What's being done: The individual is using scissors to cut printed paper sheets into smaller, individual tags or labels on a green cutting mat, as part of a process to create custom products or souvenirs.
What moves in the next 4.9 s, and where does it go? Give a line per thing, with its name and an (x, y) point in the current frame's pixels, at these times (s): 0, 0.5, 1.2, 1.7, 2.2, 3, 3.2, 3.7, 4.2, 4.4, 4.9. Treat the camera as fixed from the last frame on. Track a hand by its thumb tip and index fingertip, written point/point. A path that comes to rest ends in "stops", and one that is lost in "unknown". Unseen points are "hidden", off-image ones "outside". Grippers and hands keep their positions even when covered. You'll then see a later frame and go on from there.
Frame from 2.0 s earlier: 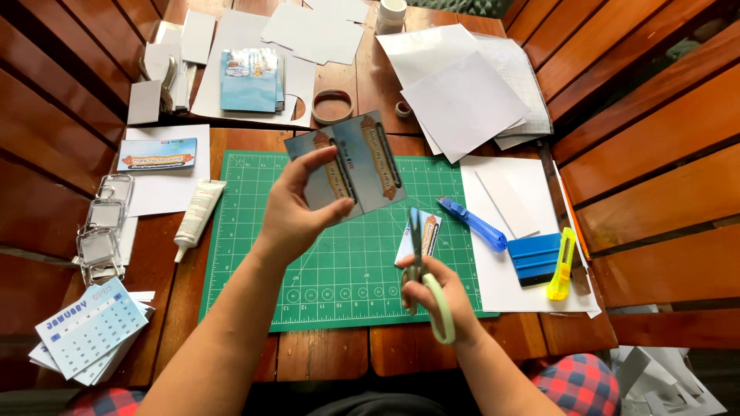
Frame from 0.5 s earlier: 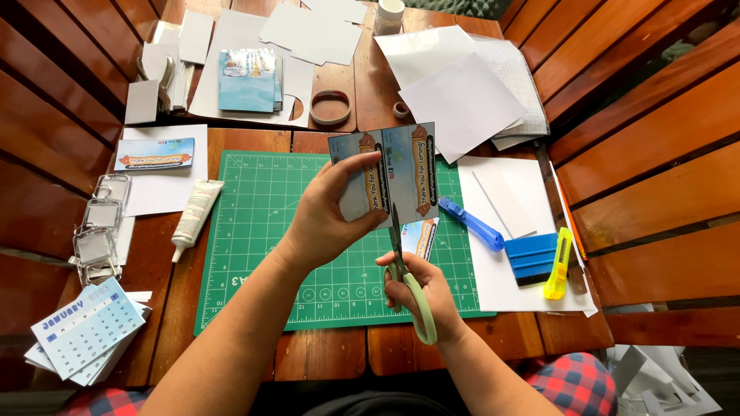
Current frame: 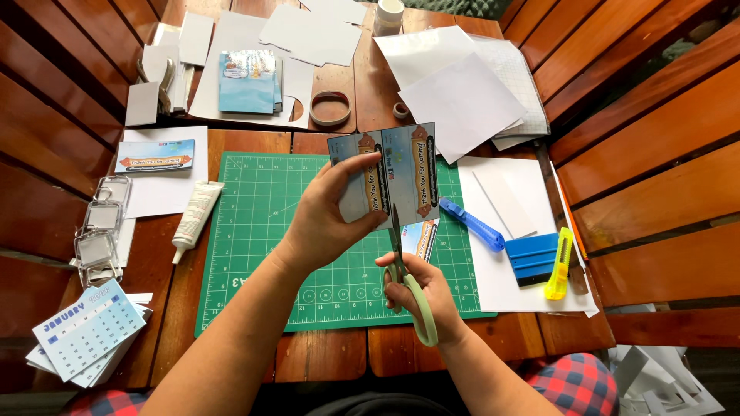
printed tag sheet: (384, 176) (385, 178) (387, 178) (389, 178) (394, 188) (396, 191) (398, 194) (396, 195) (404, 201) stops
left hand: (381, 216)/(375, 157) (383, 216)/(376, 160) (384, 218)/(378, 160) (385, 218)/(379, 161) (389, 228)/(384, 169) (392, 231)/(388, 173) (394, 234)/(389, 174) (388, 231)/(387, 176) (395, 236)/(395, 181) stops

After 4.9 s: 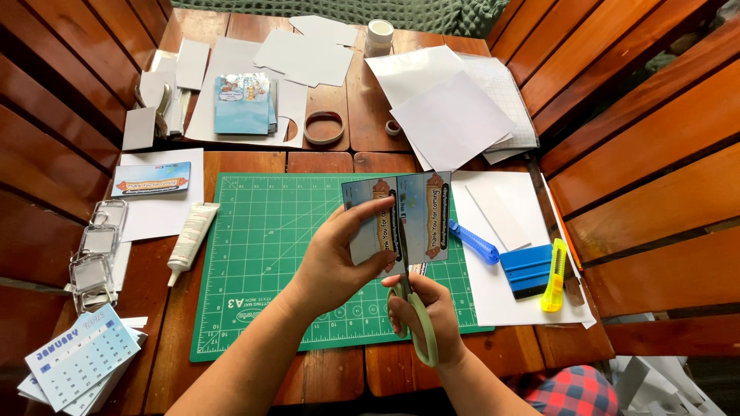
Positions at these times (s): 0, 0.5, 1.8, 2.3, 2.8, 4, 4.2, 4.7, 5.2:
printed tag sheet: (398, 221) (397, 220) (365, 225) (382, 234) (388, 235) (387, 234) (387, 234) (391, 245) (391, 244)
left hand: (388, 256)/(388, 201) (389, 257)/(389, 201) (363, 242)/(358, 195) (378, 253)/(375, 204) (382, 258)/(380, 206) (384, 258)/(382, 208) (385, 260)/(381, 207) (390, 267)/(389, 214) (393, 267)/(389, 214)
right hand: (388, 298)/(384, 286) (386, 299)/(384, 288) (407, 313)/(384, 260) (387, 304)/(379, 275) (383, 298)/(380, 277) stops

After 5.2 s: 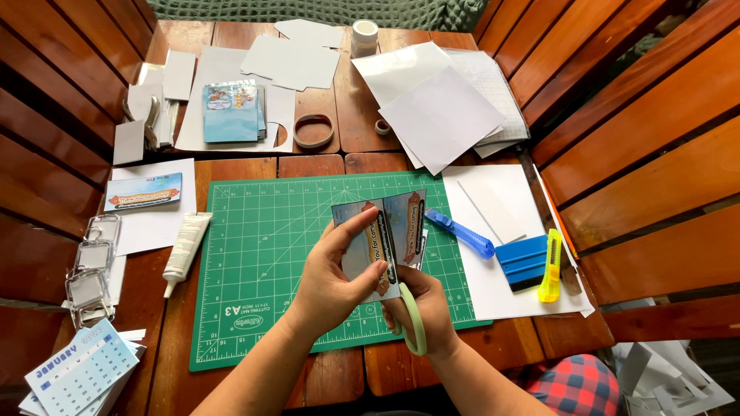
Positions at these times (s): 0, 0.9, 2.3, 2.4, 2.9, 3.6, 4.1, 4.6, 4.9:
scissors with pale green handles: (406, 297) (409, 289) (406, 287) (405, 287) (419, 277) (503, 282) (500, 285) (490, 303) (489, 299)
printed tag sheet: (379, 243) (386, 251) (381, 252) (382, 253) (374, 247) (421, 259) hidden hidden hidden
small stack of cut printed tags: (414, 251) (414, 251) (414, 251) (414, 251) (414, 251) (414, 251) (429, 262) (443, 257) (447, 248)
left hand: (382, 265)/(376, 212) (389, 275)/(383, 220) (386, 273)/(380, 221) (387, 272)/(381, 222) (389, 257)/(385, 216) (434, 281)/(410, 227) (428, 271)/(406, 233) (441, 270)/(406, 229) (423, 261)/(418, 241)
right hand: (380, 297)/(375, 280) (384, 289)/(380, 268) (380, 285)/(379, 276) (381, 284)/(377, 272) (406, 277)/(401, 269) (486, 284)/(491, 270) (483, 290)/(491, 271) (502, 319)/(489, 291) (505, 317)/(489, 288)

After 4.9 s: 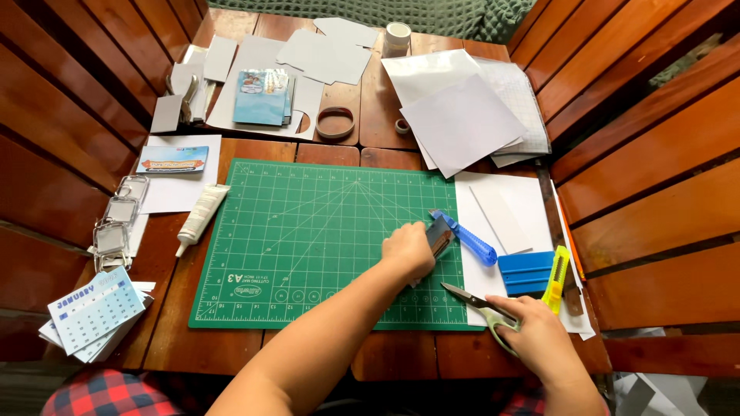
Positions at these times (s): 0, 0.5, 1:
small stack of cut printed tags: (437, 240) (394, 233) (360, 251)
left hand: (423, 260)/(421, 241) (399, 241)/(392, 219) (359, 254)/(368, 233)
right hand: (499, 329)/(487, 297) (407, 262)/(421, 232) (390, 269)/(385, 233)

